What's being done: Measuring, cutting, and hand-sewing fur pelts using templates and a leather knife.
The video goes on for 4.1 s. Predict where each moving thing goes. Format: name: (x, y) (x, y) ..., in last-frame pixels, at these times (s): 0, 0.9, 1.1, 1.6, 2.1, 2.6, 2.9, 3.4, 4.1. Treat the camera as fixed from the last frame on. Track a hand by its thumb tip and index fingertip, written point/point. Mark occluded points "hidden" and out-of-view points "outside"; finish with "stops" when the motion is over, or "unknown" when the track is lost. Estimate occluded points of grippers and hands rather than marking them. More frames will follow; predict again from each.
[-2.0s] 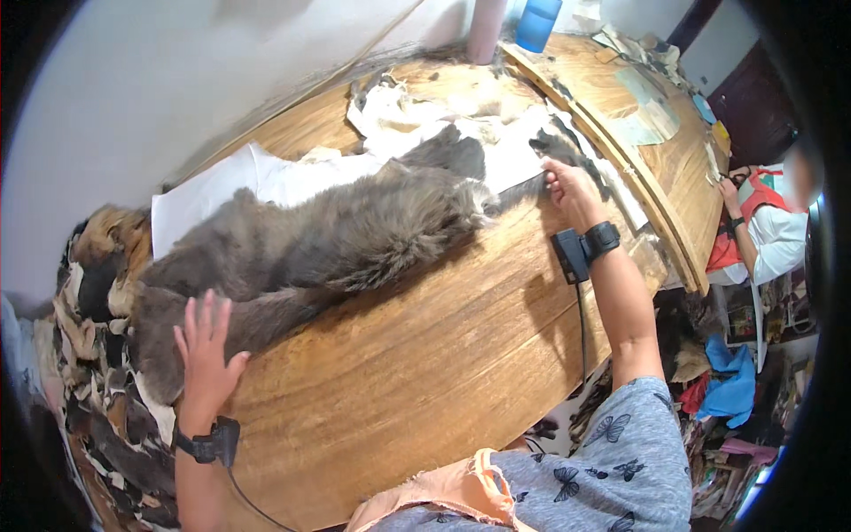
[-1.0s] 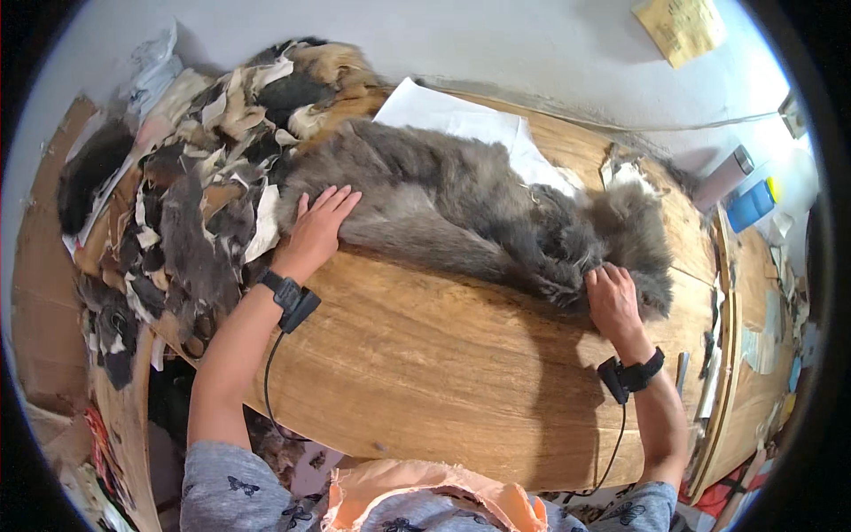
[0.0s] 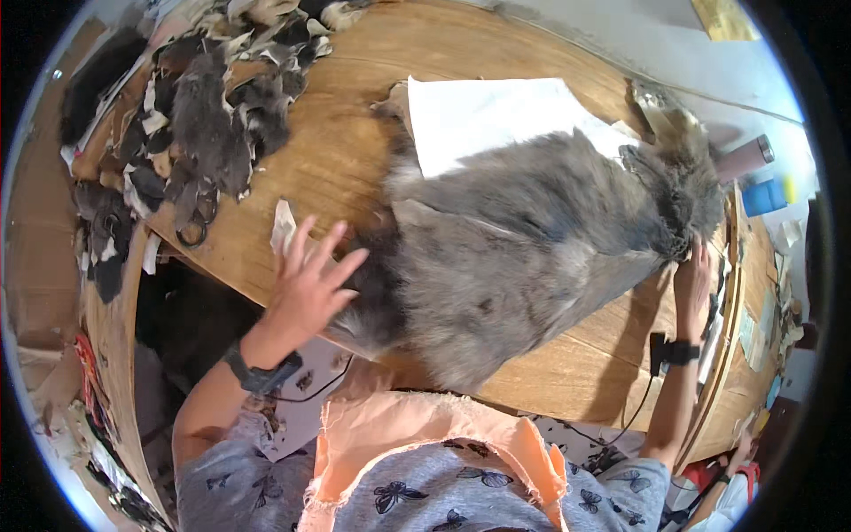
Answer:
large grey fur pelt: (532, 246) (528, 234) (550, 239) (563, 246) (572, 205) (538, 194) (573, 210) (581, 218) (553, 198)
white and tan pattern template: (485, 113) (574, 120) (474, 104) (479, 183) (516, 307) (580, 337) stops
left hand: (357, 295)/(365, 266) (583, 101)/(587, 99) (604, 129)/(601, 124) (578, 112)/(583, 112) (478, 170)/(480, 164) (503, 285)/(504, 275) (502, 185)/(515, 162) (483, 168)/(512, 128) (500, 159)/(508, 147)
right hand: (685, 257)/(688, 231) (519, 328)/(513, 336) (514, 326)/(509, 335) (575, 343)/(569, 348) (677, 265)/(674, 258) (674, 196)/(667, 187) (698, 207)/(698, 194) (670, 339)/(680, 333) (668, 316)/(673, 277)

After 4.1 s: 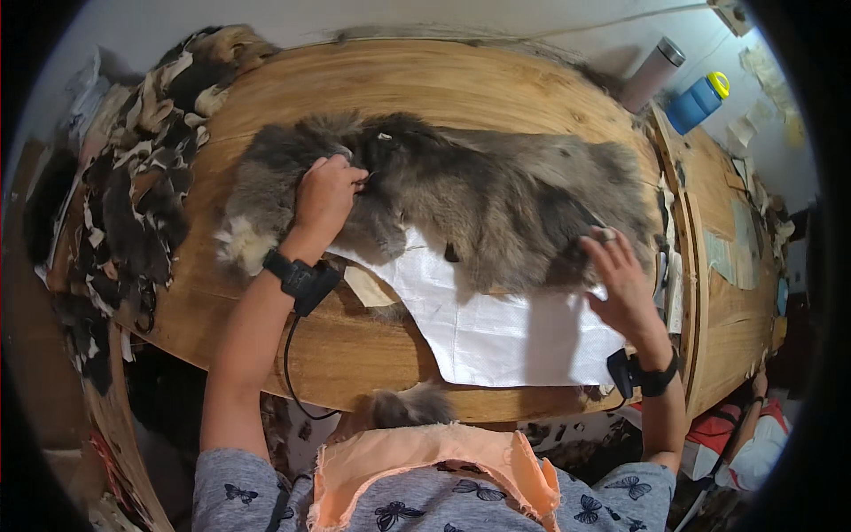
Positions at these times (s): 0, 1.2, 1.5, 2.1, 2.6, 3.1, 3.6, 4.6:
large grey fur pelt: (445, 199) (413, 147) (277, 259) (215, 179) stops
white and tan pattern template: (499, 332) (464, 285) (452, 168) (433, 171) stops
large dark axe-shaped blade: hidden (454, 210) (454, 210) (454, 210) (441, 211) (428, 155) (438, 142) (438, 142)
small dark axe-shaped blade: hidden (557, 223) (557, 223) (555, 203) (558, 127) stops
left hand: (358, 185)/(364, 171) (305, 192)/(310, 160) (293, 93)/(301, 73) (393, 254)/(391, 222) (397, 255)/(395, 225) (408, 250)/(403, 228) (307, 171)/(279, 157) (275, 174)/(264, 146)
right hand: (603, 282)/(593, 240) (655, 161)/(632, 135) (622, 56)/(613, 33) (549, 197)/(571, 183) (449, 202)/(453, 168) (426, 162)/(419, 133) (610, 143)/(620, 141) (628, 148)/(632, 146)

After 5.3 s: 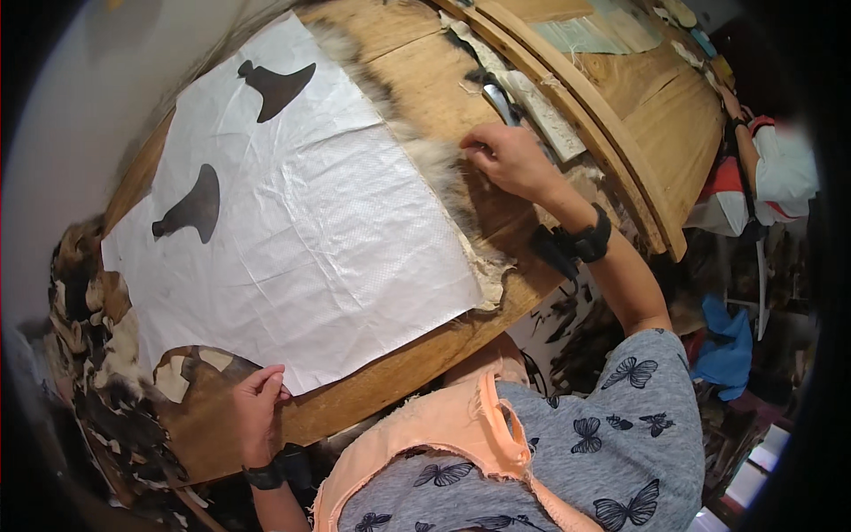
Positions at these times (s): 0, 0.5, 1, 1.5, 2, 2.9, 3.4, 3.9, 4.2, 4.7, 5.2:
white and tan pattern template: (293, 219) (301, 213) (275, 206) (239, 194) (294, 249) (296, 231) stops
steel leather knife: (500, 106) (500, 102) (491, 99) (485, 118) (489, 83) (413, 260) (423, 285) (428, 288) (430, 283) (463, 294) (475, 317)
left hand: (276, 376)/(281, 368) (274, 368)/(285, 371) (168, 359)/(166, 313) (173, 358)/(157, 325) (277, 373)/(279, 362) (443, 269)/(438, 251) (445, 281)/(449, 280) (454, 275)/(455, 277) (456, 271)/(457, 275) (499, 286)/(469, 280) (517, 311)/(472, 295)
right hand: (470, 151)/(468, 142) (502, 127)/(507, 119) (495, 120)/(509, 103) (498, 133)/(500, 117) (521, 57)/(499, 58) (437, 255)/(447, 225) (469, 258)/(480, 250) (478, 238)/(483, 235) (507, 274)/(496, 264) (508, 276)/(492, 266) (504, 286)/(497, 277)

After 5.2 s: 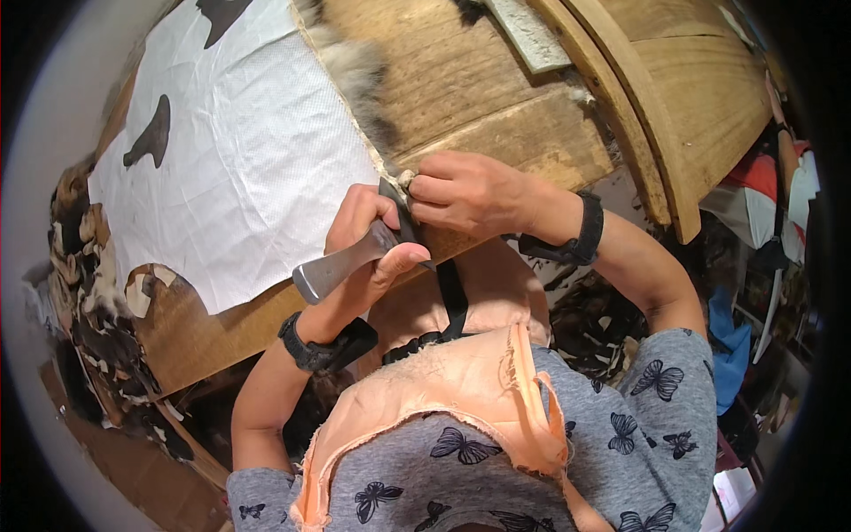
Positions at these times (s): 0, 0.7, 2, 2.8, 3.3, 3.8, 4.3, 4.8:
large grey fur pelt: (359, 86) (356, 91) (366, 86) (309, 170) stops
white and tan pattern template: (233, 153) (233, 153) (233, 153) (233, 153) (233, 153) (202, 106) (268, 82) (269, 79)
steel leather knife: (362, 253) (364, 253) (354, 242) (287, 220) (362, 70) (583, 4) (639, 49) (454, 91)
long wooden ruler: (645, 93) (645, 93) (645, 93) (645, 93) (645, 93) outside outside (341, 64)
left hand: (434, 255)/(388, 225) (431, 251)/(385, 226) (419, 240)/(384, 221) (346, 200)/(338, 201) (192, 284)/(176, 271) (100, 192)/(118, 154) (217, 38)/(224, 29) (222, 78)/(209, 49)
right hand: (438, 220)/(427, 208) (429, 220)/(429, 208) (424, 204)/(424, 196) (379, 198)/(352, 140) (350, 93)/(357, 81) (582, 31)/(585, 2) (622, 55)/(629, 34) (464, 109)/(438, 65)

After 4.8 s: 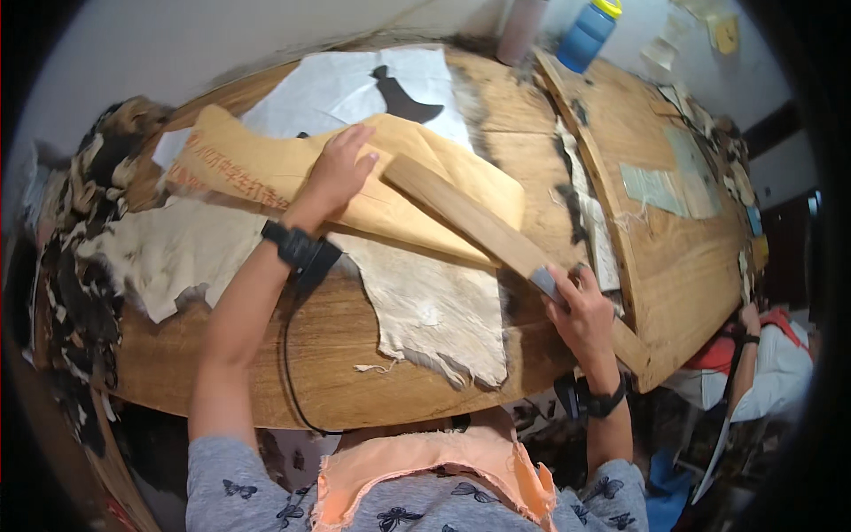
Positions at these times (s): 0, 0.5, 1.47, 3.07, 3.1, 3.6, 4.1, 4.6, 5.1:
large grey fur pelt: (386, 279) (386, 279) (386, 279) (382, 269) (379, 269) (381, 267) (386, 267) (358, 253) (243, 268)
white and tan pattern template: (379, 180) (353, 160) stops
steel leather knife: (552, 287) (520, 271) (583, 245) (501, 302) (502, 300) (502, 301) (501, 313) (443, 262) (389, 224)
long wooden ruler: (512, 246) (493, 240) (495, 227) (482, 200) stops
left hand: (378, 168)/(378, 130) (435, 235)/(452, 203) (445, 232)/(460, 202) (487, 379)/(485, 372) (487, 378)/(485, 372) (490, 366)/(489, 360) (484, 363)/(482, 354) (465, 374)/(474, 363) (429, 408)/(436, 396)
right hand: (550, 300)/(552, 267) (517, 285)/(522, 258) (567, 250)/(570, 248) (480, 322)/(468, 320) (481, 321)/(470, 320) (481, 320)/(472, 321) (481, 329)/(473, 326) (432, 288)/(420, 288) (375, 254)/(367, 252)

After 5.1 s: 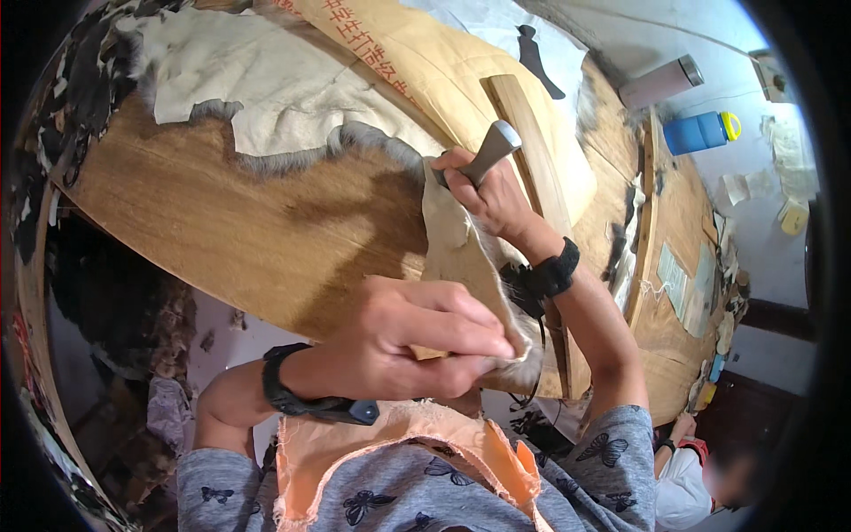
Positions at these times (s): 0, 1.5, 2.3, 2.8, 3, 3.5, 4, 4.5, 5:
large grey fur pelt: (319, 100) (307, 89) (308, 96) (308, 90) (302, 95) (297, 100) (287, 87) (246, 69) (256, 61)
steel leather knife: (484, 157) (464, 121) (445, 114) (480, 108) (463, 93) (446, 108) (415, 91) (373, 51) (375, 48)
grey fur offcut: (465, 259) (183, 165) stops
left hand: (476, 361)/(500, 350) (392, 153)/(395, 145) (385, 150)/(384, 150) (394, 149)/(401, 139) (391, 163)/(400, 149) (390, 162)/(389, 159) (392, 144)/(397, 142) (375, 123)/(364, 114) (322, 103)/(337, 91)
right hand: (455, 175)/(443, 169) (432, 130)/(418, 132) (428, 127)/(413, 136) (457, 111)/(435, 132) (440, 97)/(421, 107) (419, 124)/(410, 128) (387, 106)/(376, 105) (351, 68)/(344, 71) (348, 65)/(340, 63)

